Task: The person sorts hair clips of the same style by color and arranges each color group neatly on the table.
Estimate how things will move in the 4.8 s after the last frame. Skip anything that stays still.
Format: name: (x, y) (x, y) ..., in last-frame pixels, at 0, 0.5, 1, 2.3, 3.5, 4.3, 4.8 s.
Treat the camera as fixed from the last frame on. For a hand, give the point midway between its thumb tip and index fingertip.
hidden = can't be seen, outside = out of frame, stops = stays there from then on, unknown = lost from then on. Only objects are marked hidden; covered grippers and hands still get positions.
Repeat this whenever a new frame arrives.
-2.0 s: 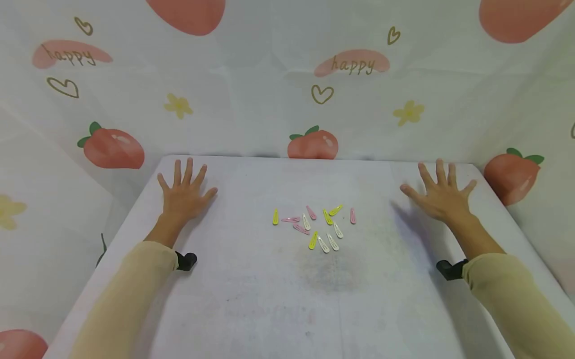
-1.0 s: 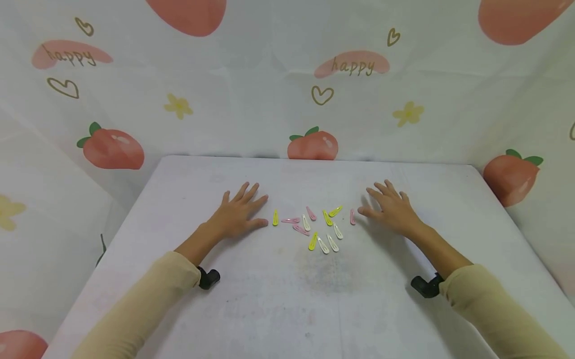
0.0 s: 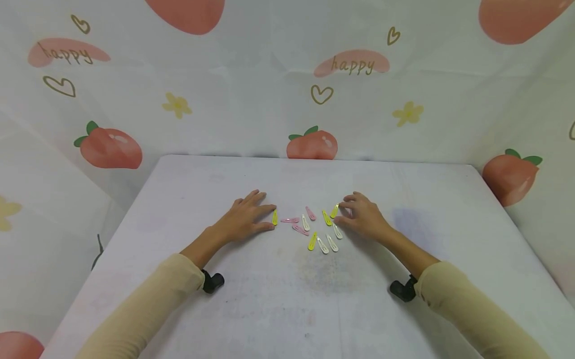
yellow hair clip: (275, 217) (275, 217) (264, 216) (233, 214) stops
yellow hair clip: (313, 242) (313, 242) (313, 242) (313, 242) (301, 232) (242, 214) (241, 214)
left hand: (272, 218) (272, 219) (260, 218) (243, 214) (301, 235) (239, 215) (244, 213)

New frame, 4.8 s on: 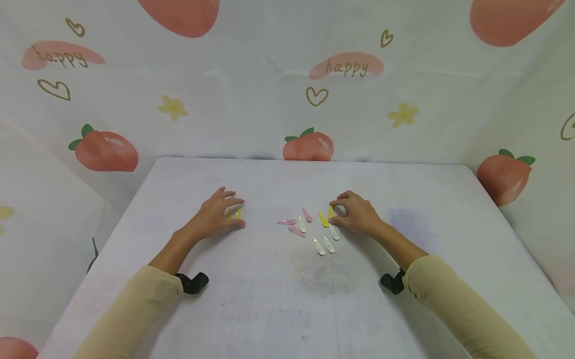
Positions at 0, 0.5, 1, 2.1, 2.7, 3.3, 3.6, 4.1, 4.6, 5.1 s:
yellow hair clip: (323, 219) (323, 219) (323, 219) (324, 219) (303, 212) (250, 214) (249, 214) (249, 214) (248, 215) hidden
yellow hair clip: (331, 212) (331, 212) (331, 213) (331, 212) (331, 212) (331, 211) (331, 212) (285, 211) (261, 214) (259, 213)
left hand: (240, 215) (291, 221) (316, 225) (325, 220) (302, 213) (246, 216) stops
right hand: (328, 215) (328, 215) (328, 215) (328, 214) (328, 215) (328, 215) (326, 215) (281, 213) (255, 216) (254, 215)

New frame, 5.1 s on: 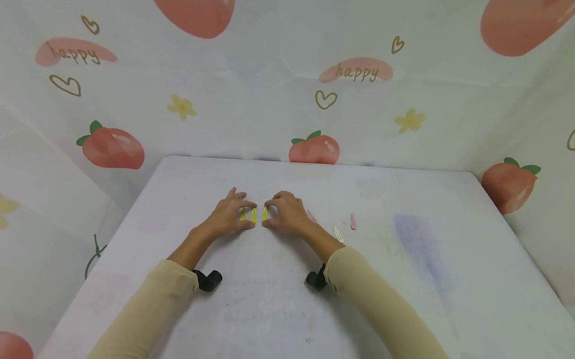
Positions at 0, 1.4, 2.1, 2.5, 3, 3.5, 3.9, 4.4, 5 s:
pink hair clip: (292, 224) (292, 224) (292, 224) (292, 224) (292, 224) (294, 227) (293, 223) (293, 224) (250, 230)
right hand: (260, 216) (322, 217) (352, 223) stops

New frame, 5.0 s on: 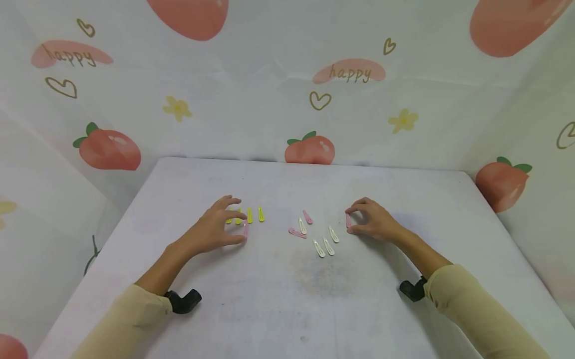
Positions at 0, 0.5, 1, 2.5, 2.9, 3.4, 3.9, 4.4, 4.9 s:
pink hair clip: (245, 229) (228, 239) stops
left hand: (242, 232) (221, 243) (222, 241) (223, 242) (247, 232) (290, 234) (289, 234) (288, 245) (295, 238)

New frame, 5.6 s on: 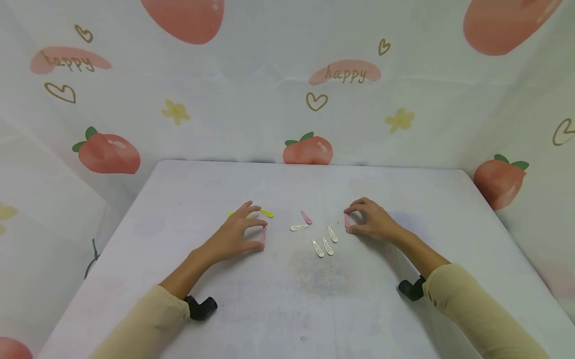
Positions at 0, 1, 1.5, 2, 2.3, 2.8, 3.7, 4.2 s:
pink hair clip: (263, 237) hidden hidden hidden (233, 241) stops
left hand: (262, 238) (240, 233) (263, 216) (263, 215) (261, 217) (257, 219) (304, 219) (306, 217)

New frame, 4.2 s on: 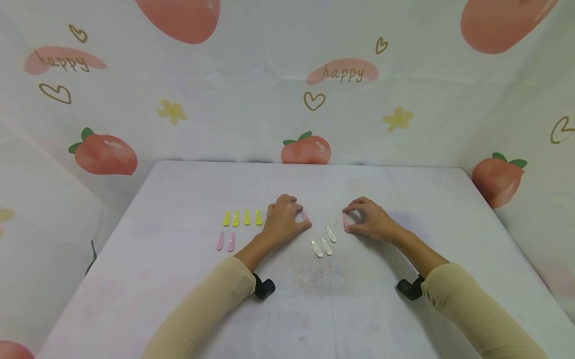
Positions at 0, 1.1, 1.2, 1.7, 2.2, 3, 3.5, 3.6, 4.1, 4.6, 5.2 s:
pink hair clip: (305, 217) (246, 240) (245, 241) (245, 242) (245, 242) (245, 241) (245, 242) (245, 242) (245, 241) (245, 241) hidden
pink hair clip: (346, 220) (346, 220) (346, 220) (319, 224) (266, 240) (260, 239) (260, 240) (260, 240) (260, 240) (260, 240) hidden
left hand: (305, 217) (243, 244) (242, 244) (241, 244) (241, 244) (241, 244) (241, 244) (241, 244) (241, 244) (244, 243) (282, 231)
right hand: (343, 222) (343, 222) (342, 222) (315, 226) (260, 242) (258, 241) (317, 234) (323, 236) stops

